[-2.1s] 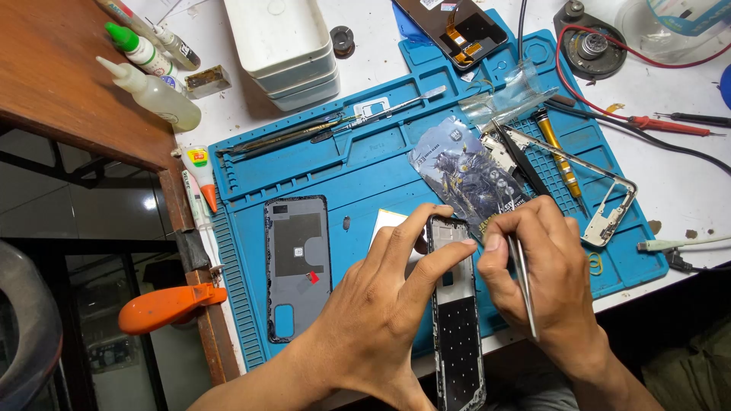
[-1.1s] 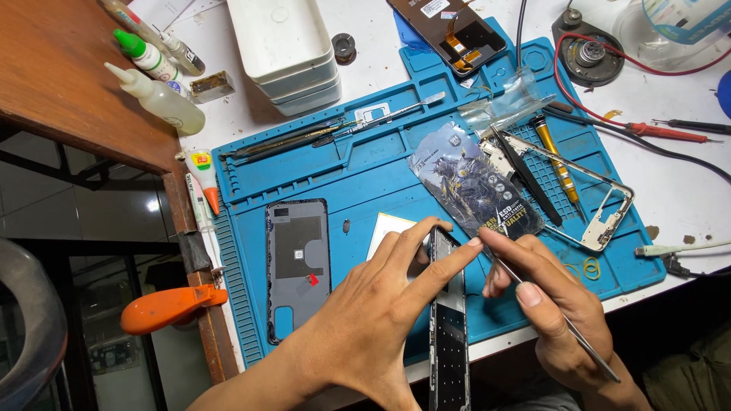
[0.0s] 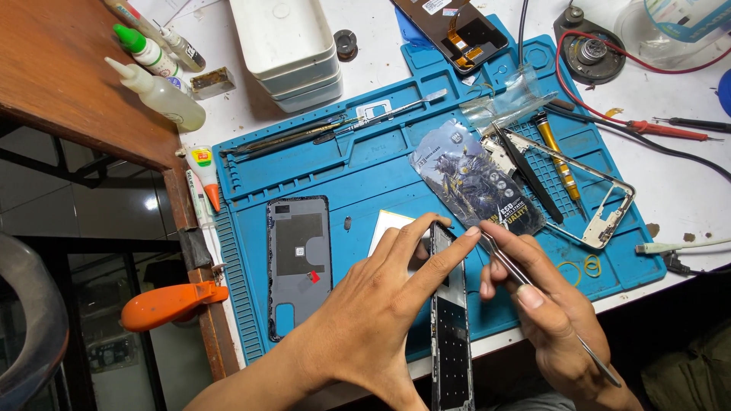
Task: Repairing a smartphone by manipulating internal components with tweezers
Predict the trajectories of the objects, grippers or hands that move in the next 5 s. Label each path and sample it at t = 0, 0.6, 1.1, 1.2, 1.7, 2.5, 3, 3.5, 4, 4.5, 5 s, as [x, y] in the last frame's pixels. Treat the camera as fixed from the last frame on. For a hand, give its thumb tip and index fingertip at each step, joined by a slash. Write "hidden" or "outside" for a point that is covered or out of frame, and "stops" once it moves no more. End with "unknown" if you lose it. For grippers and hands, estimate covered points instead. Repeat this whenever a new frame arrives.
black and silver smartphone chassis: [451, 322] [450, 320] [449, 321] [449, 321] [443, 319] [444, 320] [439, 321] [446, 324] [446, 323] [423, 314] [419, 317]
silver metal tweezers: [546, 306] [563, 313] [547, 329] [543, 333] [569, 324] [552, 331] [520, 329] [499, 324] [490, 320] [496, 317] [498, 308]
left hand: outside/[476, 231] outside/[482, 241] outside/[479, 240] outside/[479, 238] outside/[474, 243] outside/[463, 222] outside/[455, 235] outside/[461, 241] outside/[454, 234] outside/[441, 231] outside/[437, 232]
right hand: [526, 286]/[485, 225] [541, 291]/[503, 219] [523, 307]/[487, 231] [519, 313]/[486, 230] [541, 307]/[515, 234] [526, 313]/[517, 243] [486, 306]/[498, 289] [467, 295]/[474, 282] [463, 293]/[469, 281] [461, 292]/[466, 274] [463, 285]/[466, 267]

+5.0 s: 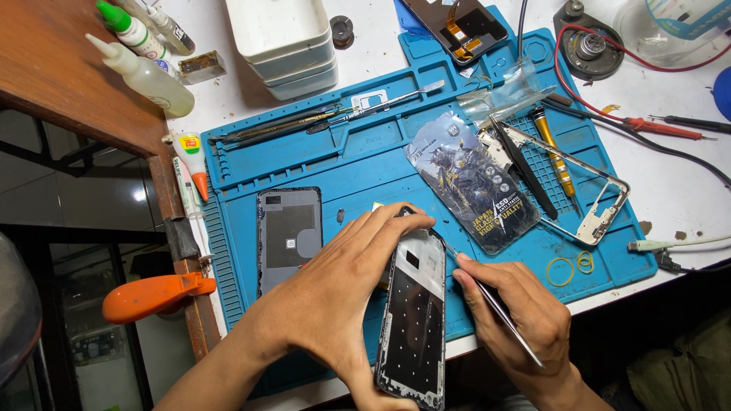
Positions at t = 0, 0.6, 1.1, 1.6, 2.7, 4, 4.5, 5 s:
black and silver smartphone chassis: [413, 311] [420, 313] [419, 316] [433, 324] [423, 311] [448, 337] [445, 328] [426, 312]
silver metal tweezers: [492, 303] [490, 314] [491, 305] [487, 321] [510, 306] [506, 287] [503, 280] [515, 306]
left hand: [404, 409]/[433, 225] outside/[437, 225] outside/[438, 228] outside/[446, 238] outside/[444, 233] outside/[478, 264] outside/[467, 247] outside/[443, 222]
right hand: [458, 280]/[461, 262] [460, 282]/[466, 269] [457, 277]/[460, 263] [459, 288]/[460, 280] [483, 272]/[472, 254] [472, 254]/[488, 248] [473, 254]/[486, 242] [471, 312]/[481, 271]

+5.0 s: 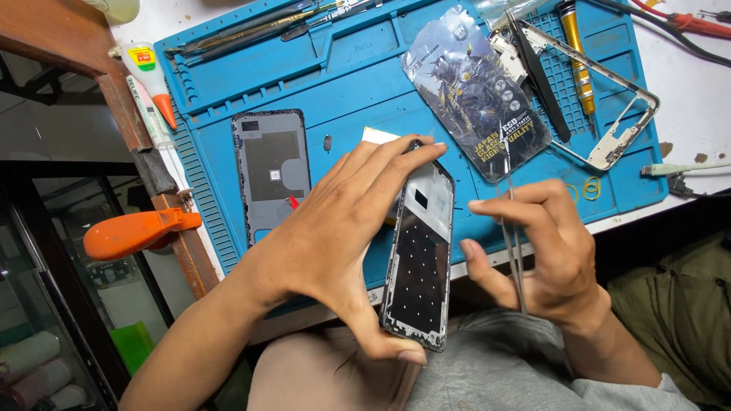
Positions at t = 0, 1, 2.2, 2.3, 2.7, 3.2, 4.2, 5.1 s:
black and silver smartphone chassis: [419, 249] [385, 229] [390, 233] [391, 233] [390, 233] [397, 239] [407, 245] [396, 235]
silver metal tweezers: [513, 237] [550, 263] [486, 267] [486, 264] [484, 262] stops
left hand: [416, 363]/[442, 150] [453, 273]/[435, 173] [465, 251]/[442, 165] [463, 252]/[442, 167] [464, 251]/[440, 168] [467, 254]/[446, 174] [471, 253]/[453, 179] [471, 242]/[447, 166]
right hand: [467, 243]/[480, 202] [535, 251]/[534, 205] [472, 257]/[488, 249] [470, 255]/[485, 248] [468, 253]/[481, 248] stops

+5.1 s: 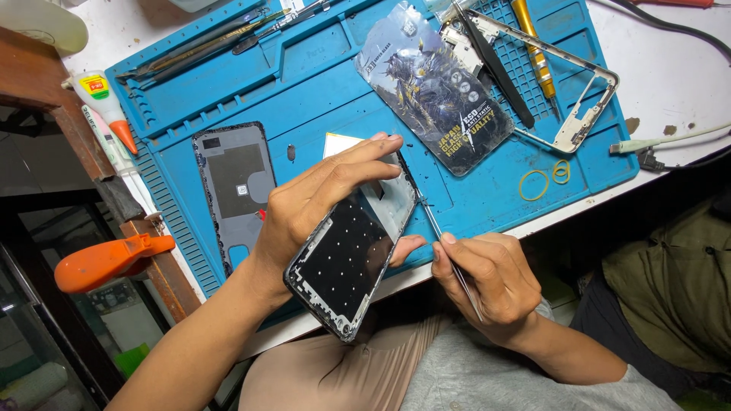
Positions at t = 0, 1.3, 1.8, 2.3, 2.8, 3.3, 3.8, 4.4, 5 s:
black and silver smartphone chassis: [353, 243] [341, 229] [338, 228] [340, 229] [336, 229] [332, 220] stops
silver metal tweezers: [450, 258] [451, 257] [443, 247] [451, 254] [450, 254] [445, 247] [432, 227] [435, 230] [435, 236]
left hand: [430, 243]/[395, 170] [417, 234]/[384, 159] [415, 230]/[383, 161] [414, 233]/[381, 160] [411, 232]/[379, 161] [407, 228]/[374, 159] stops
right hand: [438, 248]/[446, 240] [436, 250]/[444, 244] [428, 239]/[436, 232] [435, 246]/[441, 239] [434, 246]/[440, 237] [431, 239]/[436, 233] [420, 219]/[425, 211] [423, 227]/[427, 216] [423, 228]/[427, 219]

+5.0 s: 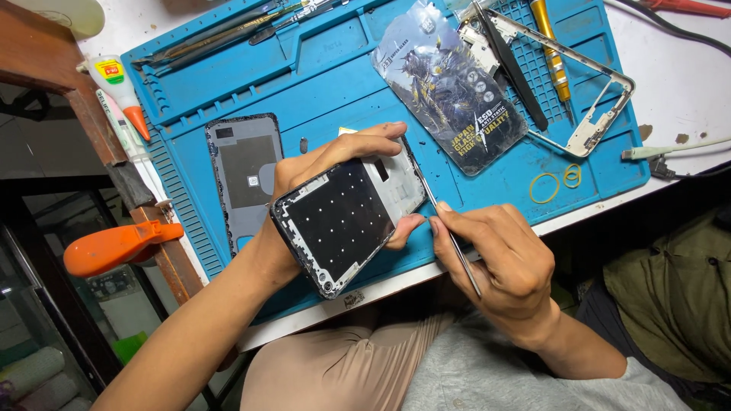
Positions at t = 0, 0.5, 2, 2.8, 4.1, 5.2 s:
black and silver smartphone chassis: [348, 213] [351, 219] [352, 220] [354, 222] stops
right hand: [436, 225]/[440, 216] [445, 228]/[455, 221] [440, 231]/[446, 218] [441, 234]/[449, 225] [430, 211]/[435, 203] [438, 220]/[443, 215]

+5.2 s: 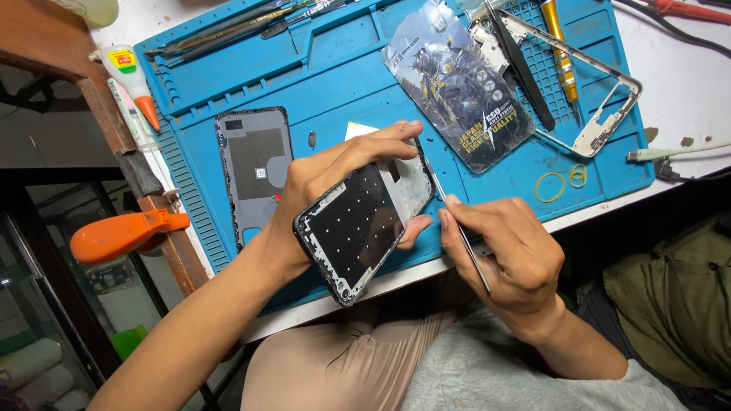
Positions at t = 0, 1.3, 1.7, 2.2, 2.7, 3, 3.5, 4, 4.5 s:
black and silver smartphone chassis: [364, 219] [365, 219] [366, 225] [366, 226] [368, 230] [371, 257] [381, 255] [380, 258] [374, 248]
silver metal tweezers: [457, 226] [446, 206] [457, 231] [455, 224] [503, 205] [486, 188] [474, 190] [487, 205] [477, 198]
left hand: [432, 223]/[412, 157] [429, 223]/[415, 156] [434, 222]/[416, 159] [432, 222]/[415, 161] [441, 245]/[424, 168] [452, 266]/[440, 183] [447, 270]/[442, 190] [450, 271]/[445, 194] [442, 268]/[437, 190]
right hand: [445, 215]/[450, 211] [435, 197]/[439, 190] [445, 219]/[450, 214] [443, 212]/[448, 204] [489, 189]/[478, 170] [452, 175]/[457, 160] [456, 174]/[464, 169] [460, 190]/[459, 183] [455, 176]/[464, 180]

